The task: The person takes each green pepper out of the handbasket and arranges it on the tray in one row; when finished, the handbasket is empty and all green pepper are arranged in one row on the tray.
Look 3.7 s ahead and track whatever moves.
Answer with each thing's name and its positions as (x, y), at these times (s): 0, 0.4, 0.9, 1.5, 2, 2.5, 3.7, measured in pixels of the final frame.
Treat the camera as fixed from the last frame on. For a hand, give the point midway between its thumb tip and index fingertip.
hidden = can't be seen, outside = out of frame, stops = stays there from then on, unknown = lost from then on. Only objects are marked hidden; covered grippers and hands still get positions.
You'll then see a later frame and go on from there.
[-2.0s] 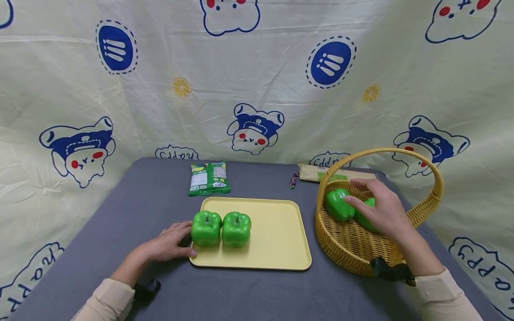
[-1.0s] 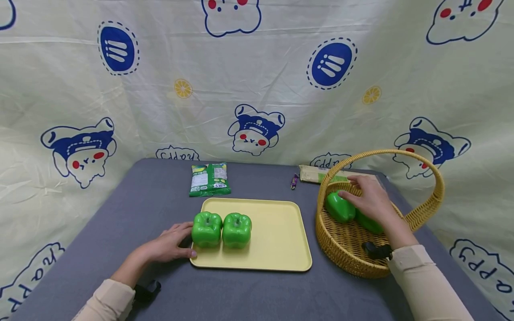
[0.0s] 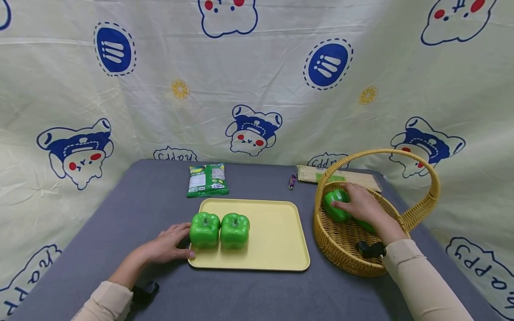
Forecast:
green bell pepper: (337, 205) (336, 205) (334, 210) (333, 210) (333, 211) (334, 214) (336, 195)
right hand: (342, 193) (341, 195) (339, 198) (337, 202) (336, 204) (335, 206) (342, 190)

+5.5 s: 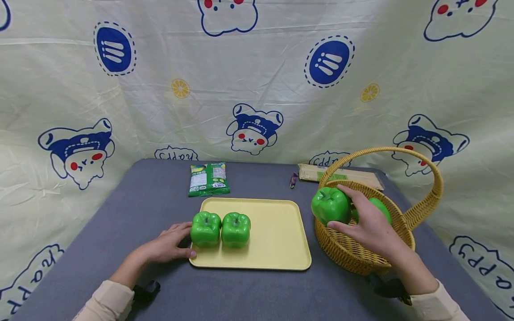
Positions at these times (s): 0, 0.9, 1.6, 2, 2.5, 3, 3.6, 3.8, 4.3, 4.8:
green bell pepper: (331, 206) (296, 222) (281, 230) (273, 232) (269, 231) stops
right hand: (340, 204) (308, 220) (294, 228) (287, 230) (283, 229) (280, 229) (280, 229) (281, 229) (293, 220) (309, 213)

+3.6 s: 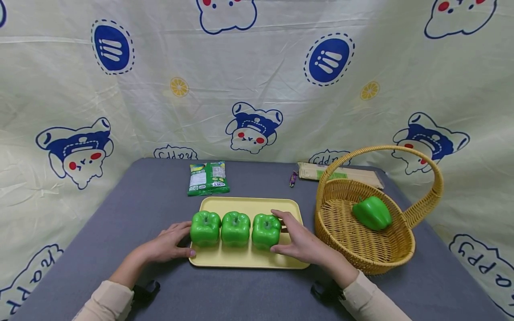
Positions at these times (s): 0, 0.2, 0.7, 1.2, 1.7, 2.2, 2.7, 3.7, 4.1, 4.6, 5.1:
right hand: (280, 228) (281, 228) (293, 219) (309, 212) (326, 203) (342, 192) (354, 184) (360, 184) (359, 188) (362, 192) (366, 194)

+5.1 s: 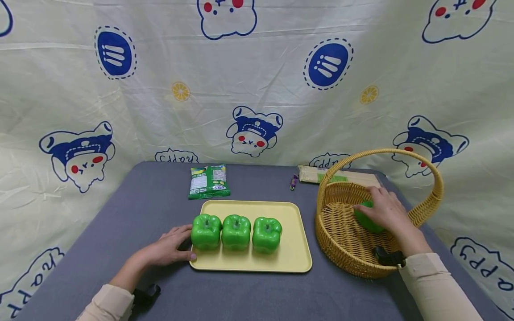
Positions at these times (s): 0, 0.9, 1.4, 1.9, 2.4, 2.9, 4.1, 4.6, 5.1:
green bell pepper: (368, 218) (365, 216) (364, 216) (357, 214) (351, 216) (352, 220) (350, 220) (350, 210) (352, 204)
right hand: (366, 196) (364, 203) (363, 204) (355, 206) (352, 209) (351, 207) (347, 210) (349, 201) (355, 195)

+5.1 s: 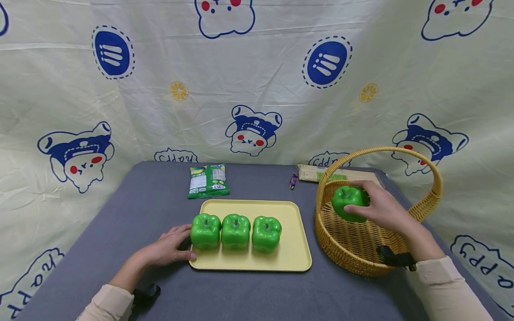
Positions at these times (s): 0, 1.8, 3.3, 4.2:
green bell pepper: (349, 203) (310, 222) (300, 232) (303, 232)
right hand: (354, 194) (319, 219) (306, 228) (310, 228)

